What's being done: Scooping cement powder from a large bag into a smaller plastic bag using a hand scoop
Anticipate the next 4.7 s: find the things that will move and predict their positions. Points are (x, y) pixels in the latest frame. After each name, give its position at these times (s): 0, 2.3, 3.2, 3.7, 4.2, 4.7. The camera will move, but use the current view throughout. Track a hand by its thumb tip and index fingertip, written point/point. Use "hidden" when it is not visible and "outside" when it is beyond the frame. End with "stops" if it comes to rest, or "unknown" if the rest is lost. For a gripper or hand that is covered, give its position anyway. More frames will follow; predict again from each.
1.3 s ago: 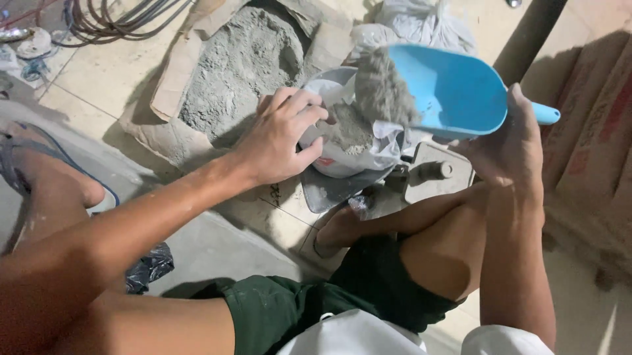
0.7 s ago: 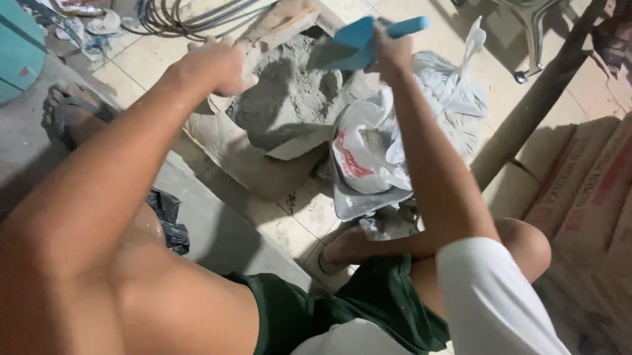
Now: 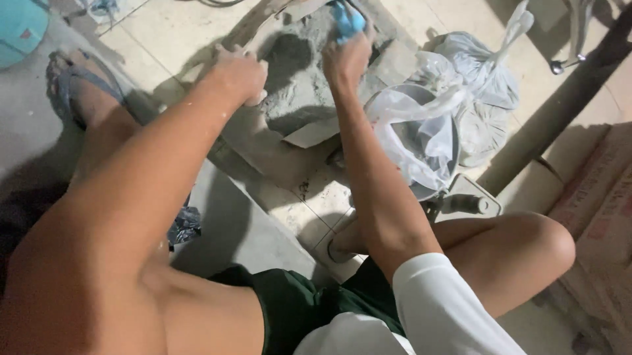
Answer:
blue plastic hand scoop: (346, 20) hidden (502, 131) (427, 137) (447, 133) (447, 133)
white plastic bag with red logo: (415, 138) (415, 138) (445, 140) (441, 135) (414, 135) (439, 133)
left hand: (256, 94)/(255, 73) outside (450, 80)/(445, 87) (443, 76)/(449, 83) (431, 79)/(435, 85) (429, 67)/(439, 69)
right hand: (338, 31)/(350, 11) outside (577, 123)/(563, 116) (447, 162)/(475, 115) (454, 154)/(452, 154) (481, 149)/(490, 138)

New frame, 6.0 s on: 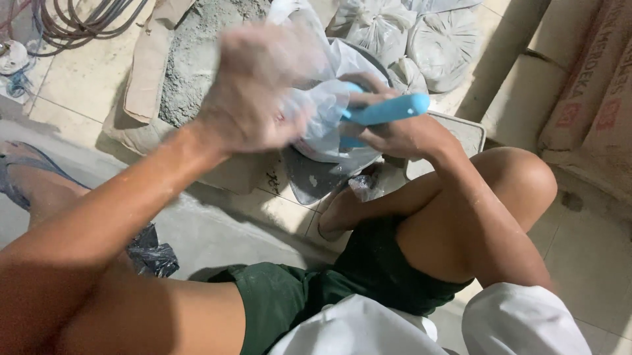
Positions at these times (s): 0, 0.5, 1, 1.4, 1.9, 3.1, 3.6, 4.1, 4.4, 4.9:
blue plastic hand scoop: (360, 111) (364, 70) (441, 58) (330, 35) (226, 95) (227, 80) (179, 36) outside (468, 31) (443, 73)
white plastic bag with red logo: (321, 108) (319, 108) (322, 112) (322, 112) (322, 112) (322, 112) (322, 112) (322, 112) (342, 106) (324, 112)
left hand: (311, 93)/(309, 68) (300, 168)/(296, 157) (270, 86)/(274, 54) (179, 80)/(163, 51) (156, 112)/(135, 96) (125, 106)/(129, 110) (119, 108)/(118, 107) (238, 81)/(222, 47) (304, 82)/(286, 59) (281, 58)/(284, 65)
right hand: (347, 130)/(329, 104) (346, 98)/(335, 58) (476, 28)/outside (373, 84)/(381, 26) (223, 97)/(233, 70) (245, 84)/(254, 66) (214, 48)/(213, 32) outside (580, 38)/(501, 16) (540, 44)/(468, 34)

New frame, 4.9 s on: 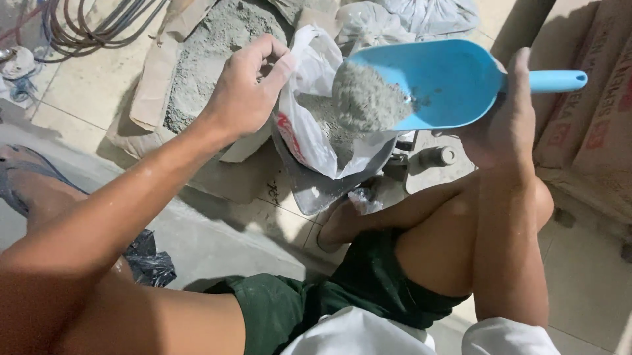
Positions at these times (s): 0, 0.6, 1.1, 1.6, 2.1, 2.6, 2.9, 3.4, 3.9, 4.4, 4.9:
blue plastic hand scoop: (439, 86) (348, 123) (371, 113) (461, 80) (191, 80) (207, 114) (218, 112) (219, 104) (194, 53) (417, 46) (402, 100)
white plastic bag with red logo: (326, 118) (325, 132) (327, 131) (307, 131) (307, 131) (307, 131) (307, 131) (307, 131) (307, 131) (307, 131) (308, 118)
left hand: (288, 64)/(290, 71) (311, 76)/(303, 70) (301, 69)/(320, 62) (263, 56)/(258, 41) (159, 120)/(144, 90) (159, 123)/(167, 126) (155, 127)/(162, 125) (146, 123)/(149, 118) (143, 107)/(147, 97) (265, 112)/(252, 65) (280, 65)/(285, 69)
right hand: (530, 59)/(463, 50) (351, 130)/(339, 98) (372, 124)/(359, 97) (523, 97)/(528, 68) (236, 98)/(245, 49) (214, 112)/(227, 95) (237, 105)/(244, 93) (247, 105)/(248, 91) (263, 62)/(248, 47) (510, 47)/(457, 12) (477, 88)/(450, 72)

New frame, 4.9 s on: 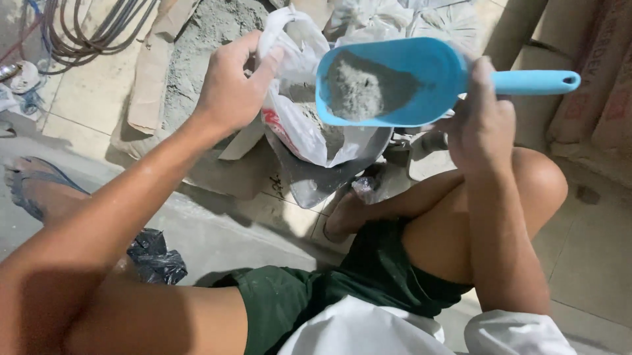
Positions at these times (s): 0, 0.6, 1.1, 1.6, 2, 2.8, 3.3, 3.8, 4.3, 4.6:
blue plastic hand scoop: (405, 83) (324, 116) (341, 119) (330, 120) (362, 107) (213, 106) (227, 107) (205, 105) (195, 94) (188, 58)
white plastic bag with red logo: (308, 108) (305, 119) (308, 114) (309, 115) (312, 124) stops
left hand: (276, 55)/(282, 59) (278, 73)/(305, 26) (261, 77)/(291, 5) (258, 76)/(287, 8) (258, 65)/(258, 16) (166, 122)/(163, 107) (166, 121)/(156, 79) (148, 135)/(138, 104) (144, 131)/(131, 96) (142, 130)/(138, 100)
right hand: (483, 65)/(454, 49) (324, 128)/(315, 90) (337, 118)/(333, 90) (323, 121)/(318, 90) (363, 107)/(361, 67) (209, 102)/(218, 76) (232, 97)/(241, 81) (217, 100)/(228, 81) (227, 89)/(223, 86) (222, 53)/(224, 40)

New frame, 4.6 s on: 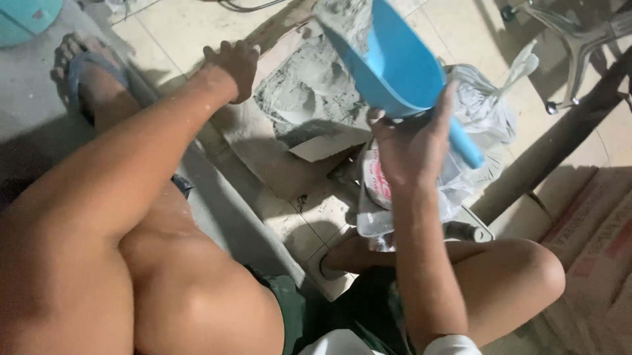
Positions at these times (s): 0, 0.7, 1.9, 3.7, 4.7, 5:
blue plastic hand scoop: (395, 67) (574, 161) (447, 178) (442, 68) (357, 45) (352, 54)
white plastic bag with red logo: (420, 177) (420, 177) (417, 157) (392, 159) stops
left hand: (238, 80)/(250, 53) (456, 135)/(469, 93) (479, 100)/(475, 107) unknown
right hand: (454, 87)/(419, 70) outside/(598, 168) (448, 175)/(448, 146) (455, 82)/(461, 64) (365, 36)/(364, 23) (366, 43)/(362, 37)

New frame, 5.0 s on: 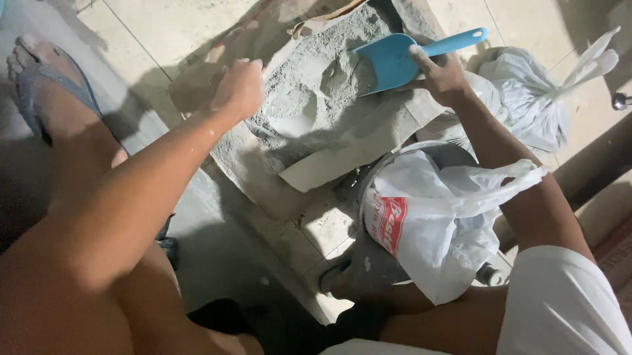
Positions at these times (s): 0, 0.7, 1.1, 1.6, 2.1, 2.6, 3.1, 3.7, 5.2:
blue plastic hand scoop: (393, 61) (566, 25) outside (591, 222) (543, 236) (509, 263) (538, 260) outside (435, 32)
white plastic bag with red logo: (433, 219) (433, 219) (433, 219) (436, 205) (447, 217) (427, 208) (427, 207) (437, 215) (437, 215)
left hand: (254, 79)/(256, 79) (289, 69)/(289, 28) (486, 175)/(478, 90) (495, 158)/(483, 159) (516, 179)/(511, 180) (514, 169)/(487, 172) (495, 170)/(483, 165) (269, 88)/(267, 42) (259, 68)/(253, 38)
right hand: (413, 50)/(407, 36) outside outside outside/(628, 208) (576, 238)/(571, 198) (515, 268)/(504, 229) (591, 259)/(570, 229) (630, 24)/outside (499, 26)/(466, 22)

